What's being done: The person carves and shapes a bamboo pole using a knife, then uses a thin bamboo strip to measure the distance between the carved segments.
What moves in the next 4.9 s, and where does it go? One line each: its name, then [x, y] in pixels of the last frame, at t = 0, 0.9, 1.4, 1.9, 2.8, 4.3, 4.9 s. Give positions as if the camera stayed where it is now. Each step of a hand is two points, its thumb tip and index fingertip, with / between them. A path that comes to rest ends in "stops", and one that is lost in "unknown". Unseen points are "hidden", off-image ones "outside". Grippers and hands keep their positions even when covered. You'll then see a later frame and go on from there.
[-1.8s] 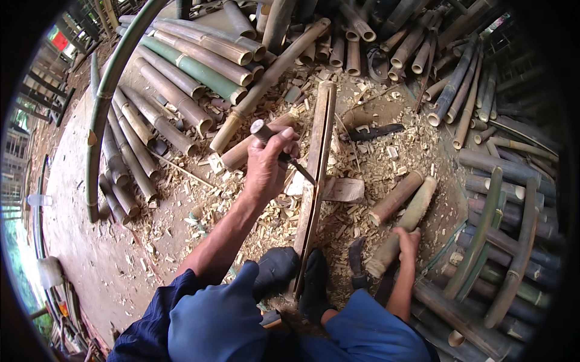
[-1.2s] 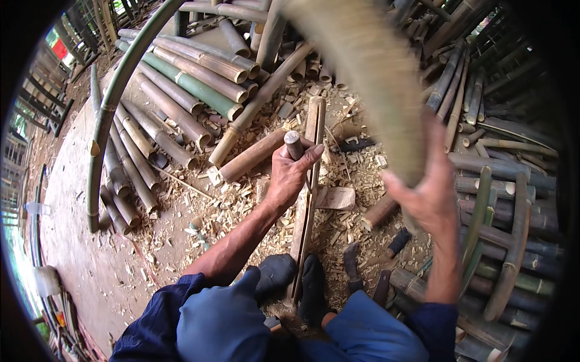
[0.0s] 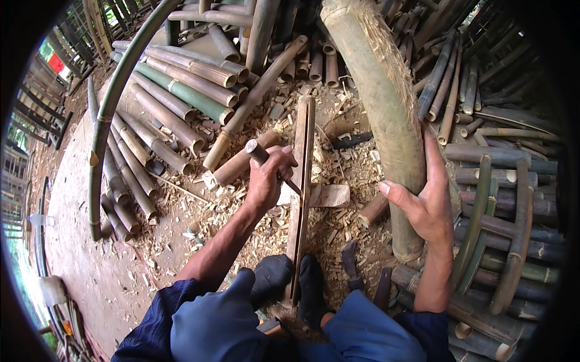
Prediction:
metal chisel: [273, 167] [291, 165] [326, 202] [352, 164] [334, 165] [333, 251] [215, 223]
thick bamboo mallet: [391, 127] [362, 95] [384, 148] [427, 187] [438, 158] [386, 196] [412, 188]
left hand: [285, 149]/[285, 163] [314, 157]/[312, 171] [338, 221]/[338, 220] [367, 175]/[360, 176] [350, 178]/[341, 176] [339, 253]/[341, 250] [254, 220]/[244, 203]
right hand: [387, 186]/[416, 121] [357, 161]/[368, 67] [391, 205]/[412, 145] [417, 221]/[436, 184] [408, 190]/[427, 145] [375, 208]/[394, 184] [347, 285]/[360, 267]

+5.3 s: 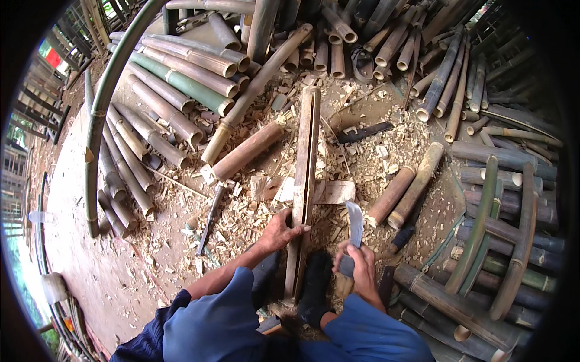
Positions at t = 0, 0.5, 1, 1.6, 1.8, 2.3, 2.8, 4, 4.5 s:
slotted bamboo pole: [304, 192] [301, 190] [302, 190] [302, 191] [300, 190] [302, 194] [302, 194] [301, 207] [301, 209]
curved knife with wooden handle: [352, 251] [320, 239] [318, 212] [323, 223] [323, 210] [328, 172] [334, 127] [317, 250] [318, 250]
left hand: [309, 229]/[297, 217] [306, 232]/[292, 222] [302, 231]/[294, 218] [301, 232]/[291, 218] [300, 233]/[292, 220] [304, 232]/[292, 221] [304, 234]/[294, 220] [306, 243]/[287, 229] [303, 240]/[285, 227]
right hand: [351, 247]/[343, 243] [324, 229]/[318, 223] [318, 199]/[314, 195] [323, 213]/[318, 205] [322, 196]/[316, 189] [329, 158]/[323, 153] [333, 113]/[329, 109] [315, 248]/[317, 226] [309, 242]/[315, 224]

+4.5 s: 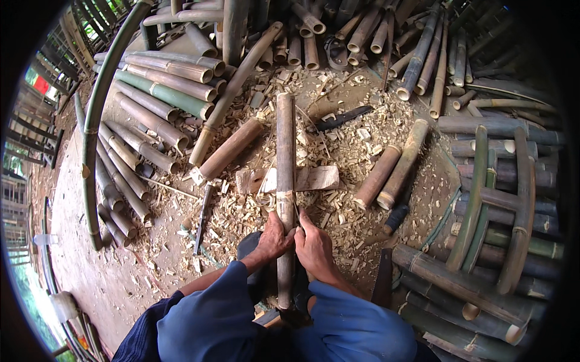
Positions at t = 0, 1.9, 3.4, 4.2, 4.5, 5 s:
curved knife with wooden handle: [302, 233] [301, 143] [312, 232] [315, 215] [312, 237] [310, 235]
right hand: [298, 229]/[303, 211] [299, 129]/[301, 123] [302, 215]/[304, 221] [307, 201]/[301, 201] [310, 224]/[303, 219] [309, 220]/[302, 216]

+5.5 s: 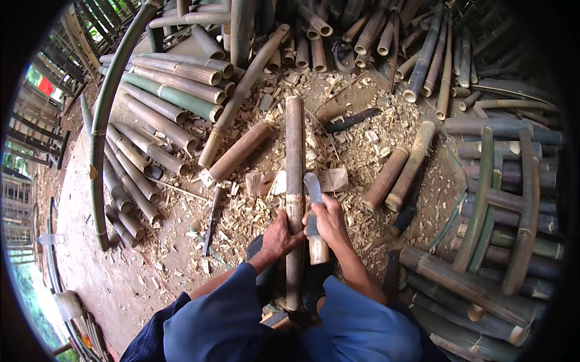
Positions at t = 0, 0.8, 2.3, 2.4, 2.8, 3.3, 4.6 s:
curved knife with wooden handle: [314, 216] [312, 177] [311, 226] [311, 218] [309, 199] [321, 126] [325, 248]
left hand: [305, 233]/[284, 221] [306, 234]/[284, 223] [303, 238]/[294, 225] [302, 237]/[294, 224] [303, 239]/[293, 224] [305, 232]/[292, 213] [292, 231]/[279, 210]
right hand: [313, 201]/[308, 204] [312, 160]/[306, 160] [307, 215]/[306, 218] [306, 206]/[306, 210] [307, 184]/[305, 191] [322, 105]/[316, 100] [317, 254]/[318, 246]

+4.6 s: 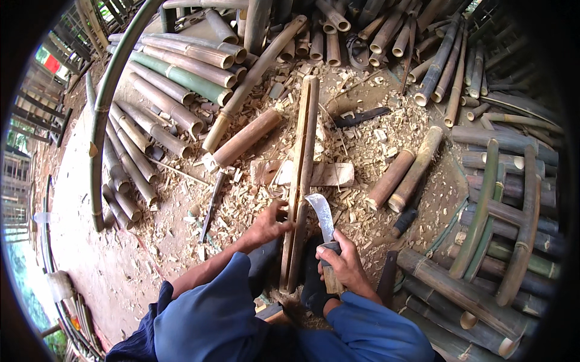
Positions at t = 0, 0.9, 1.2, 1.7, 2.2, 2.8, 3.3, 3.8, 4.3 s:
curved knife with wooden handle: [329, 243] [321, 242] [322, 238] [323, 239] [328, 240] [324, 235] [321, 231] [323, 208] [329, 144]
left hand: [295, 223]/[283, 201] [306, 231]/[298, 220] [307, 231]/[299, 219] [304, 233]/[297, 220] [302, 231]/[298, 219] [303, 232]/[300, 221] [299, 230]/[297, 219] [301, 231]/[300, 218] [303, 233]/[301, 219]
right hand: [320, 249]/[321, 240] [313, 243]/[312, 232] [314, 238]/[313, 233] [315, 238]/[313, 224] [317, 241]/[317, 231] [320, 234]/[316, 227] [315, 229]/[312, 226] [317, 205]/[314, 198] [325, 136]/[322, 135]

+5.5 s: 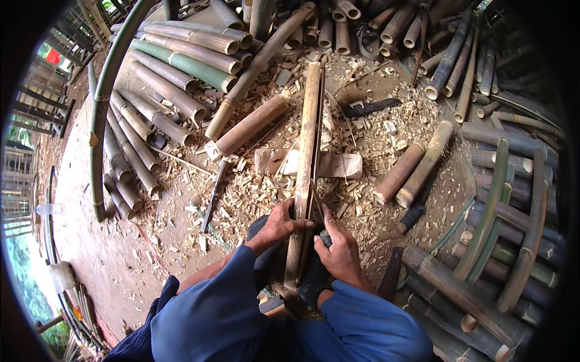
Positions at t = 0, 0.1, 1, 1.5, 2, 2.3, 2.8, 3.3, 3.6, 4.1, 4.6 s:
curved knife with wooden handle: [324, 232] [323, 232] [320, 218] [319, 189] [321, 151] [322, 135] [334, 97] [329, 231] [323, 245] [327, 231] [331, 217]
right hand: [319, 239]/[327, 205] [319, 241]/[325, 206] [312, 222]/[324, 197] [310, 195]/[324, 172] [314, 158]/[330, 134] [317, 138]/[330, 117] [326, 100]/[332, 92] [317, 236]/[320, 222] [314, 248]/[321, 223] [317, 238]/[321, 221] [321, 223]/[319, 206]

